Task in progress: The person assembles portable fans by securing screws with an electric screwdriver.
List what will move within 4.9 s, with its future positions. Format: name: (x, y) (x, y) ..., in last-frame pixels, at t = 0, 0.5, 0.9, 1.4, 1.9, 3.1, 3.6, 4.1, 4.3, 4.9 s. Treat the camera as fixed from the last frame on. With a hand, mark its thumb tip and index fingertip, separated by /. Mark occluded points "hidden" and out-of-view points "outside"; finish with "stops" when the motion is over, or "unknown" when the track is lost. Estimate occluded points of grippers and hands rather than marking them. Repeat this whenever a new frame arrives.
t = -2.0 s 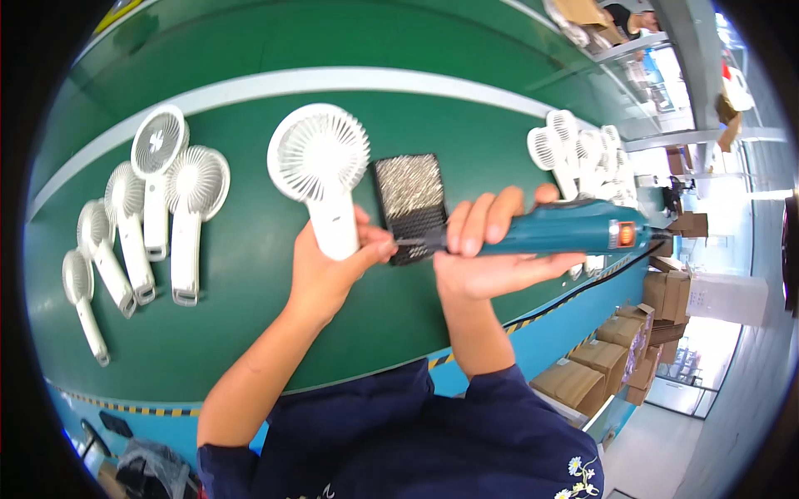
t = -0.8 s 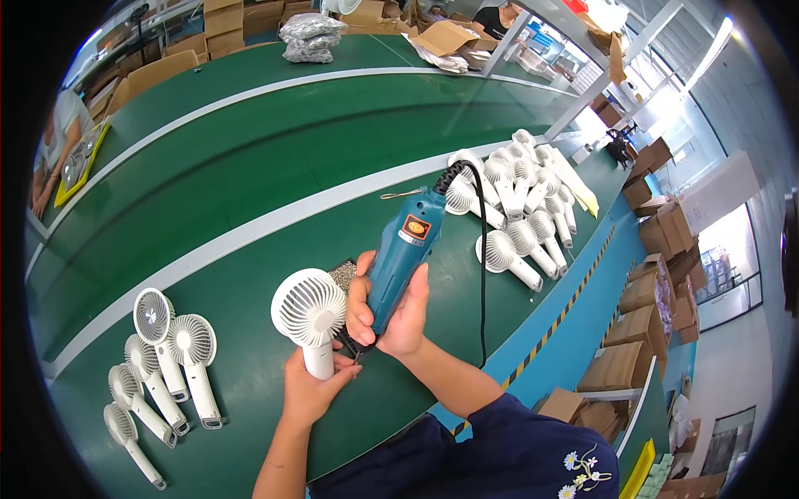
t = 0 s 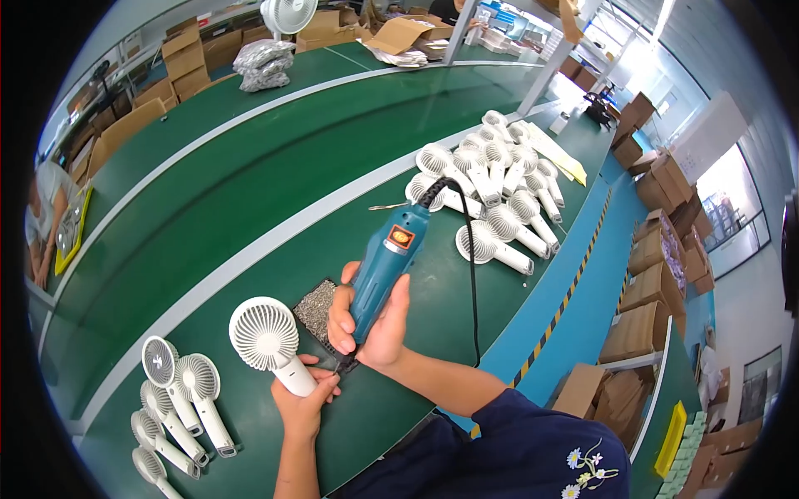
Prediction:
teal electric screwdriver: (381, 277) (382, 274) (390, 272) (379, 286) (384, 274) (380, 274) (377, 275) (375, 275) (373, 275) (408, 302)
white handheld fan: (273, 348) (265, 347) (251, 367) (145, 465) (229, 434) (244, 398) (246, 379) (245, 375) (242, 374) (256, 341)
left hand: (334, 378)/(315, 360) (303, 365)/(295, 353) (283, 375)/(286, 366) (159, 472)/(153, 453) (261, 436)/(270, 452) (261, 408)/(272, 401) (275, 387)/(271, 380) (290, 382)/(273, 374) (282, 387)/(271, 379) (253, 352)/(284, 342)
right hand: (417, 274)/(345, 277) (415, 276)/(344, 277) (431, 271)/(354, 262) (417, 288)/(343, 277) (416, 286)/(345, 278) (411, 286)/(339, 279) unknown

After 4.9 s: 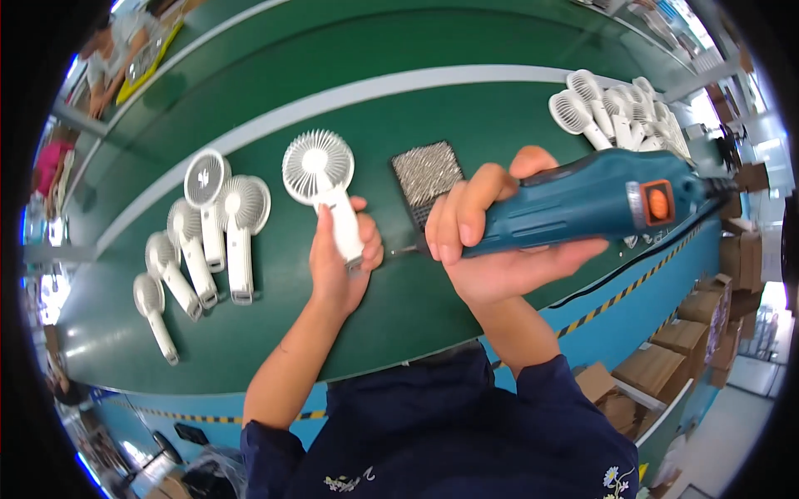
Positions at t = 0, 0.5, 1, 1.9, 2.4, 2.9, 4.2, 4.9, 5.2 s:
teal electric screwdriver: (568, 206) (487, 247) (485, 237) (465, 258) (464, 261) (425, 264) (428, 370) (419, 376) (605, 328)
white handheld fan: (328, 190) (336, 199) (342, 198) (342, 198) (340, 198) (292, 230) (272, 354) (279, 358) (588, 245)
left hand: (319, 202)/(361, 201) (319, 215)/(361, 217) (320, 212)/(364, 214) (320, 214)/(362, 213) (320, 210)/(362, 209) (306, 251)/(328, 233) (307, 356)/(318, 377) (320, 372)/(335, 372) (512, 377)/(494, 295)
right hand: (615, 249)/(523, 151) (561, 307)/(439, 171) (565, 305)/(437, 168) (525, 335)/(383, 199) (526, 338)/(385, 200) (373, 305)/(392, 266) (380, 410)/(378, 393) (378, 406)/(380, 399) (555, 334)/(557, 315)

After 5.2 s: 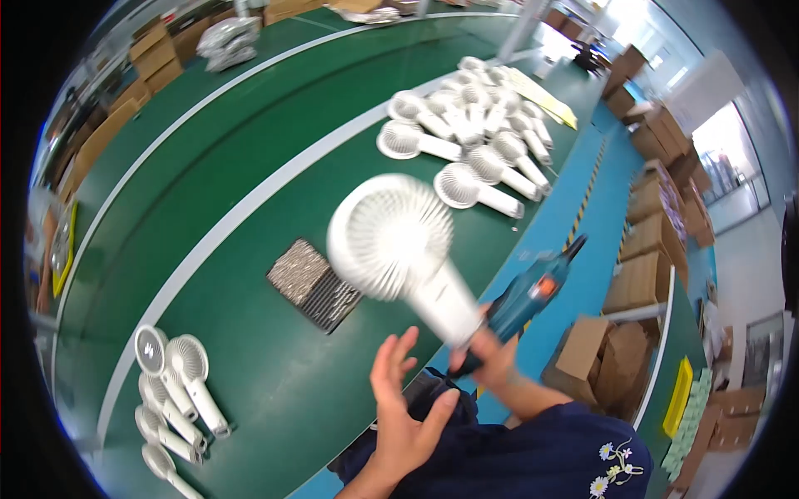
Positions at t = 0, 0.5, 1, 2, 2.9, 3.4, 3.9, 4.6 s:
teal electric screwdriver: (522, 303) (592, 170) (574, 149) (602, 239) (374, 221) (379, 240) (397, 225) (378, 231)
white handheld fan: (412, 264) (568, 128) (548, 116) stops
white handheld fan: (196, 379) (196, 379) (196, 379) (199, 385) (226, 315) (234, 324) (227, 318) (237, 317)
left hand: (451, 393)/(390, 337) (397, 396)/(402, 353) (405, 407)/(400, 369) (223, 406)/(190, 400) (248, 326)/(247, 310) (228, 340)/(253, 324) (227, 334)/(248, 311) (280, 314)/(275, 309)
right hand: (474, 337)/(471, 318) (585, 157)/(581, 158) (560, 143)/(560, 149) (601, 236)/(591, 227) (392, 242)/(339, 207) (409, 257)/(336, 236) (433, 229)/(349, 215) (441, 242)/(327, 229)

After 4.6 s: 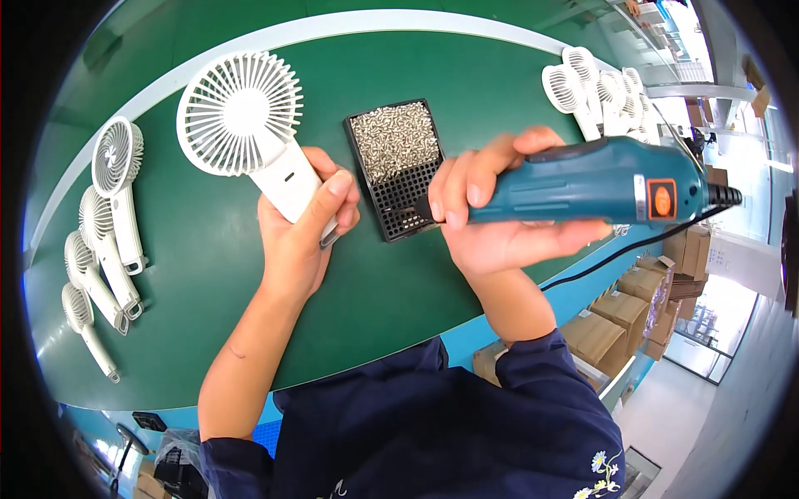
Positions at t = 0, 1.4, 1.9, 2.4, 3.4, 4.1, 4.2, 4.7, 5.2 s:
teal electric screwdriver: (581, 187) (564, 254) (567, 335) (562, 309) (554, 298) (551, 289) (550, 289) (565, 288) (559, 314)
white handheld fan: (265, 147) (78, 285) (229, 303) (224, 257) (245, 288) (242, 286) (235, 285) (232, 287) (257, 306)
left hand: (342, 177)/(333, 165) (105, 244)/(102, 242) (285, 296)/(281, 270) (318, 212)/(371, 190) (322, 289)/(308, 263) (294, 283)/(299, 261) (290, 284)/(294, 262) (283, 287)/(281, 259) (335, 305)/(305, 290)
right hand: (619, 250)/(522, 129) (598, 279)/(564, 223) (557, 360)/(571, 324) (554, 344)/(549, 282) (552, 328)/(549, 275) (547, 315)/(554, 267) (548, 315)/(552, 266) (573, 311)/(565, 249) (582, 333)/(582, 302)

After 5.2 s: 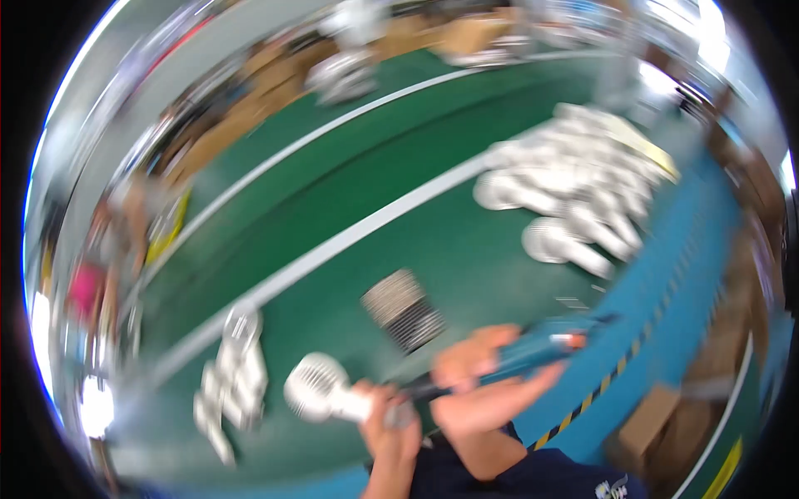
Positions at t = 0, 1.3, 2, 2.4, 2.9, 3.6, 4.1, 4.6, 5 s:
teal electric screwdriver: (518, 358) (412, 356) (355, 387) (356, 385) (359, 387) (416, 367) (393, 390) (410, 394) (453, 440)
white handheld fan: (337, 395) (322, 324) (322, 331) (323, 332) (321, 331) (304, 336) (297, 379) (321, 373) (331, 377)
left hand: (385, 394)/(369, 390) (316, 333)/(346, 321) (310, 341)/(349, 327) (313, 341)/(351, 327) (309, 342)/(349, 329) (295, 354)/(333, 334) (297, 392)/(327, 369) (317, 378)/(347, 369) (325, 387)/(358, 379)
right hand: (573, 367)/(515, 341) (486, 367)/(373, 331) (374, 414)/(333, 375) (380, 416)/(333, 371) (385, 410)/(334, 369) (381, 396)/(383, 370) (364, 415)/(367, 412) (380, 415)/(381, 414) (501, 455)/(433, 413)

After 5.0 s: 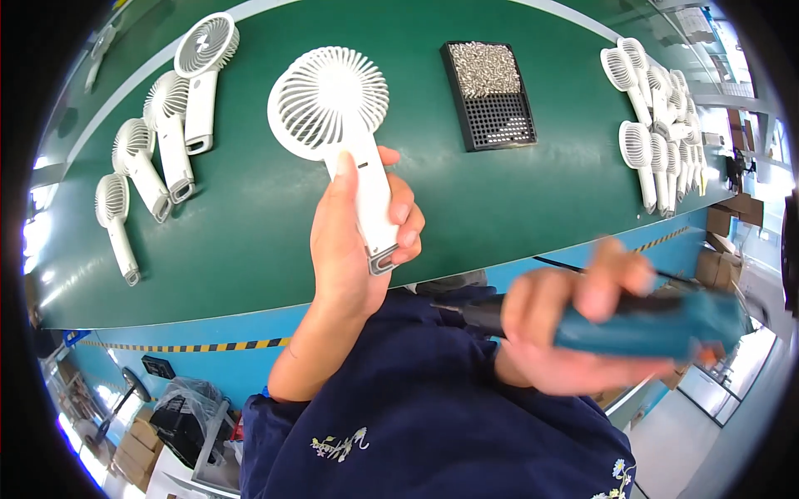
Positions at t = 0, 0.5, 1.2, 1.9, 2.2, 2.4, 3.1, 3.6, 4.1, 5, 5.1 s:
teal electric screwdriver: (618, 324) (601, 332) (605, 315) (608, 294) (625, 263) (562, 220) (520, 221) (510, 211) (678, 240) (646, 122) (645, 118)
white handheld fan: (347, 140) (346, 158) (351, 161) (292, 153) (267, 150) (94, 90) hidden (73, 211) (138, 165) (395, 134) (392, 131)
white handheld fan with grey face: (100, 52) (100, 52) (100, 52) (100, 52) (100, 52) (100, 52) (127, 29) (105, 164) (107, 159) (117, 128) (117, 128)
left hand: (332, 154)/(391, 156) (319, 177)/(397, 172) (323, 181)/(393, 177) unknown
right hand: (670, 362)/(632, 275) (672, 350)/(629, 350) (668, 336)/(601, 310) (663, 317)/(593, 284) (683, 270)/(633, 239) (606, 208)/(536, 216) (554, 224)/(471, 222) (547, 203)/(472, 233) (698, 303)/(673, 202) (691, 187)/(608, 81) (690, 185)/(606, 78)

